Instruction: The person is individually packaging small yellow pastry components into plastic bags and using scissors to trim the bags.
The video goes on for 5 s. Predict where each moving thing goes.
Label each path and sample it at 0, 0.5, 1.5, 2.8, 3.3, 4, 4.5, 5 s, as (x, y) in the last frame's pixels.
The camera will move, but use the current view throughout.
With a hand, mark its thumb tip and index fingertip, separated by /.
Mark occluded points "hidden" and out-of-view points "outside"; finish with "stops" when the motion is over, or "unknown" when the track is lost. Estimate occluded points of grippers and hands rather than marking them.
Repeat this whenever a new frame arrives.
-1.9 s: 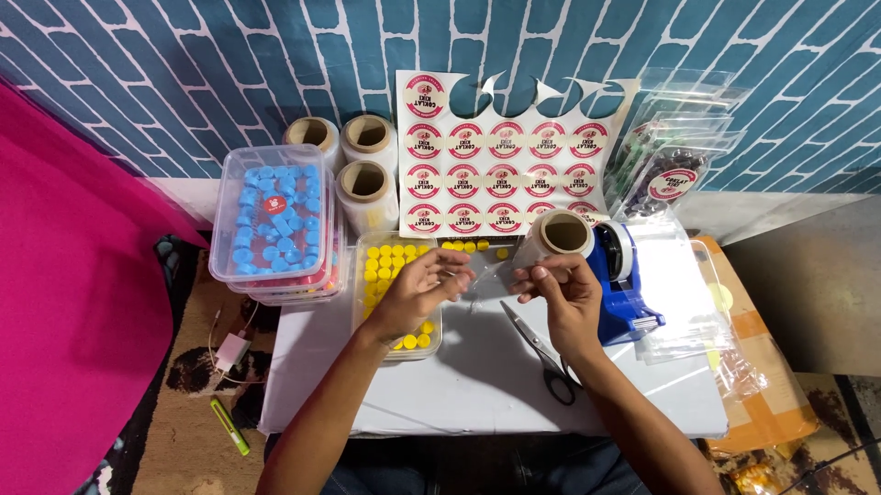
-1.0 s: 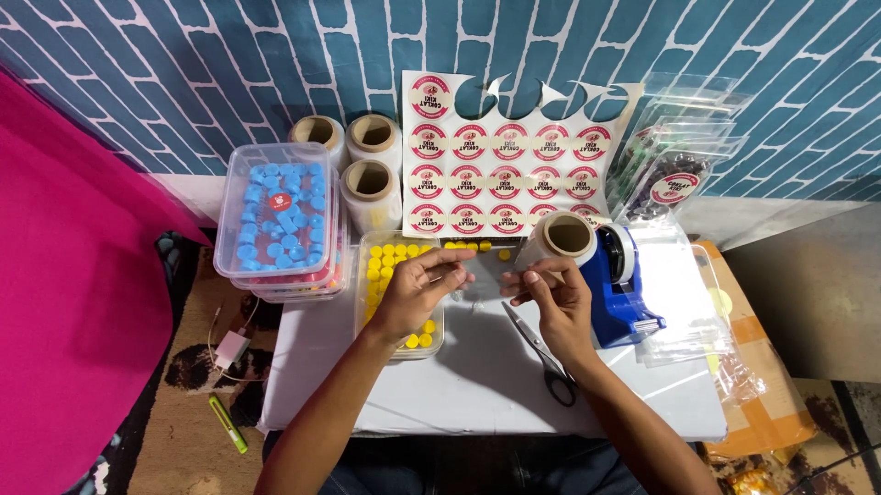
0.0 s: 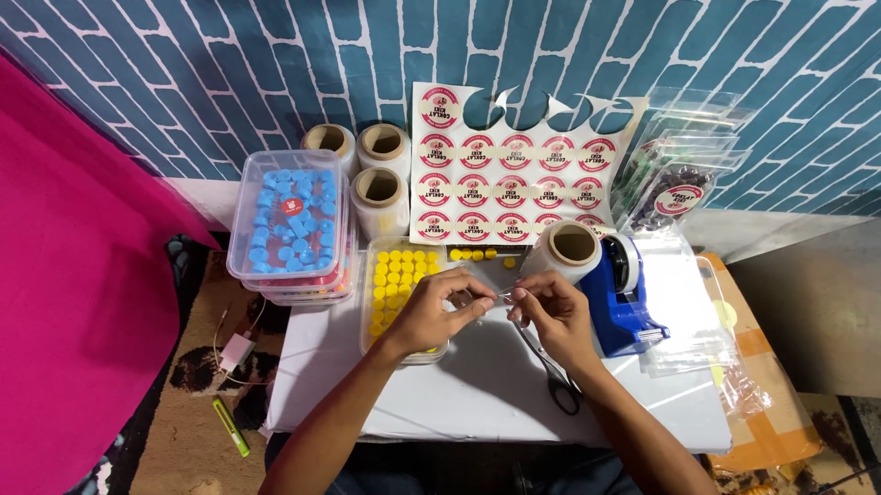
left hand: (489, 302)/(493, 295) (481, 294)/(487, 298) (479, 293)/(484, 297) (430, 277)/(430, 272) (430, 291)/(433, 282) (479, 293)/(480, 292) (482, 290)/(480, 286) (484, 290)/(491, 280)
right hand: (518, 292)/(517, 286) (524, 278)/(507, 288) (523, 283)/(493, 303) (519, 286)/(510, 278) (505, 284)/(499, 283) (507, 284)/(491, 277) stops

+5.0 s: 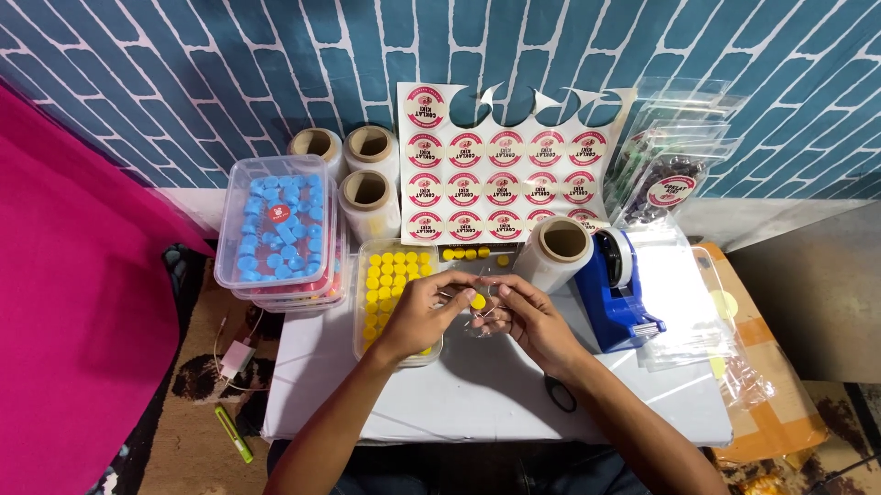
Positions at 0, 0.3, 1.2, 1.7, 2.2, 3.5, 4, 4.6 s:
left hand: (475, 291)/(482, 280) (480, 296)/(481, 279) (472, 288)/(471, 280) (471, 289)/(461, 263) (468, 287)/(456, 266) (472, 288)/(465, 268) stops
right hand: (503, 287)/(481, 277) (489, 302)/(479, 277) (485, 309)/(483, 276) (492, 303)/(511, 285) (482, 305)/(480, 282) (485, 302)/(487, 280) (483, 307)/(486, 282) (484, 311)/(486, 290)

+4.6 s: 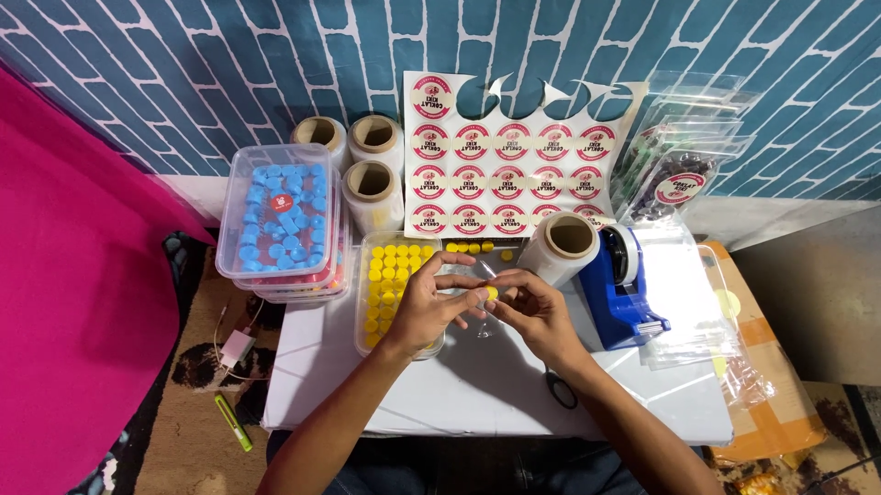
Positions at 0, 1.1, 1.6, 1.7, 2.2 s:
left hand: (485, 291)/(474, 263) (481, 299)/(477, 258) (481, 288)/(489, 266) (489, 297)/(497, 274) (495, 305)/(497, 296)
right hand: (487, 307)/(490, 285) (490, 304)/(493, 289) (496, 303)/(490, 313) (495, 305)/(489, 315) (511, 304)/(509, 309)

